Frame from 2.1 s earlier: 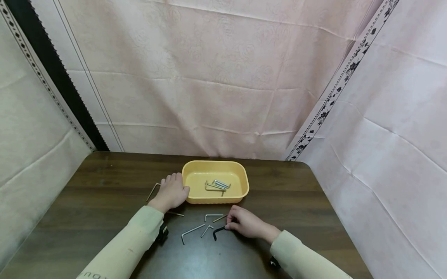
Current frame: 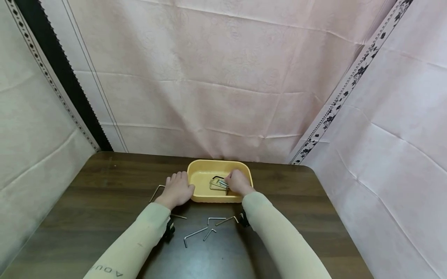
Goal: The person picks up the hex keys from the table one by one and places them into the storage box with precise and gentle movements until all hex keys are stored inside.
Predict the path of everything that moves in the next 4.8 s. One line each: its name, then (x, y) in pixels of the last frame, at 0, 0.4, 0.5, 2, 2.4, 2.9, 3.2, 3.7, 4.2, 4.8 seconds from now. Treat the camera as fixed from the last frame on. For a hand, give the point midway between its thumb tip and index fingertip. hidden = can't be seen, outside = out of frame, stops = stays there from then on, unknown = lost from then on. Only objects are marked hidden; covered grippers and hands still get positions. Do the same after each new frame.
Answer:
gold hex key: (226, 220) (226, 220) (226, 220) (226, 220) (226, 220) (227, 220) (227, 221) (228, 220) (230, 207) (228, 177)
right hand: (227, 181) (226, 181) (226, 181) (233, 216) (232, 219) (232, 220) (232, 219) (234, 219) (235, 207) (234, 181)

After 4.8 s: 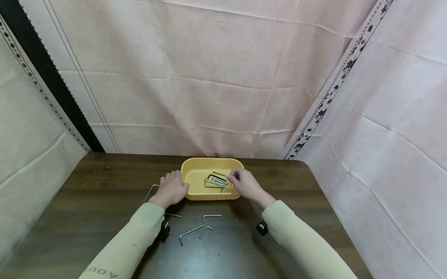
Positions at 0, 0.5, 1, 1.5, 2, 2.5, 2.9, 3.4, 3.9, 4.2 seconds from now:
right hand: (228, 178) (224, 175) (225, 176) (227, 175) (220, 171) (222, 176) (220, 188) (216, 204) (214, 217) (215, 218)

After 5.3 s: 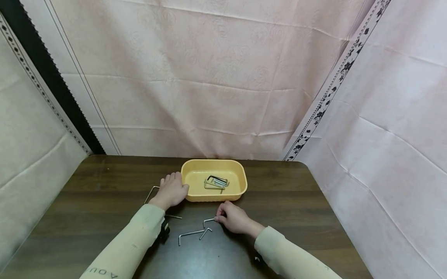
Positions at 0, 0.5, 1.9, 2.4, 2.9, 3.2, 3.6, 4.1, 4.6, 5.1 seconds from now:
medium silver hex key: (210, 220) (211, 217) (213, 180) (209, 177) (207, 178) (204, 181) (203, 182) (199, 186) stops
right hand: (216, 219) (217, 217) (218, 181) (214, 177) (212, 179) (209, 181) (207, 179) (207, 176) (208, 184) (206, 206)

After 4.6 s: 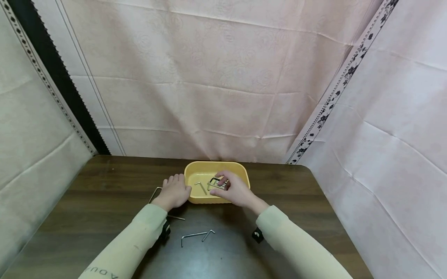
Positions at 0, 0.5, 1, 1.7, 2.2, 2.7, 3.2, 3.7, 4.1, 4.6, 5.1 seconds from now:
small silver hex key: (207, 234) (207, 234) (207, 234) (207, 234) (208, 234) (208, 234) (212, 228) (217, 191) (213, 183) (209, 182) (207, 178)
right hand: (211, 185) (209, 207) (209, 226) (208, 232) (208, 232) (211, 232) (215, 226) (219, 191) (216, 182) (210, 182) (211, 174)

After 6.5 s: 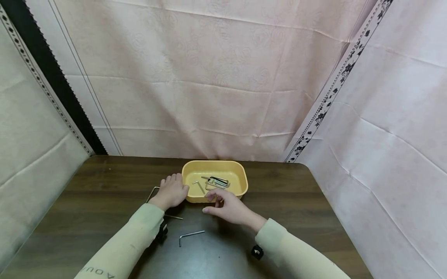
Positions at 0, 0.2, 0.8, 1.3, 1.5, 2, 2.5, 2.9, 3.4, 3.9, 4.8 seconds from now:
long silver hex key: (190, 234) (190, 234) (190, 234) (190, 234) (190, 235) (193, 238) (202, 223) (217, 196) (220, 182) (214, 175) (213, 177)
right hand: (203, 205) (201, 212) (198, 232) (198, 234) (198, 234) (201, 235) (211, 220) (224, 198) (227, 186) (220, 177) (218, 180)

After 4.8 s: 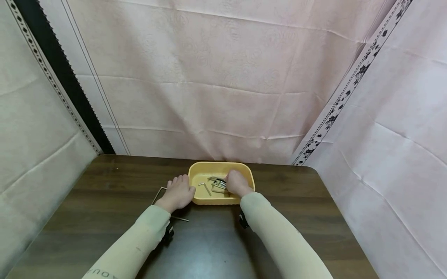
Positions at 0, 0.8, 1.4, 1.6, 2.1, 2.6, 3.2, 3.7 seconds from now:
left hand: (189, 185) (189, 185) (190, 184) (187, 187) (172, 207) (174, 217) stops
right hand: (224, 182) (222, 176) (246, 177) (248, 178) (248, 180) (249, 185) stops

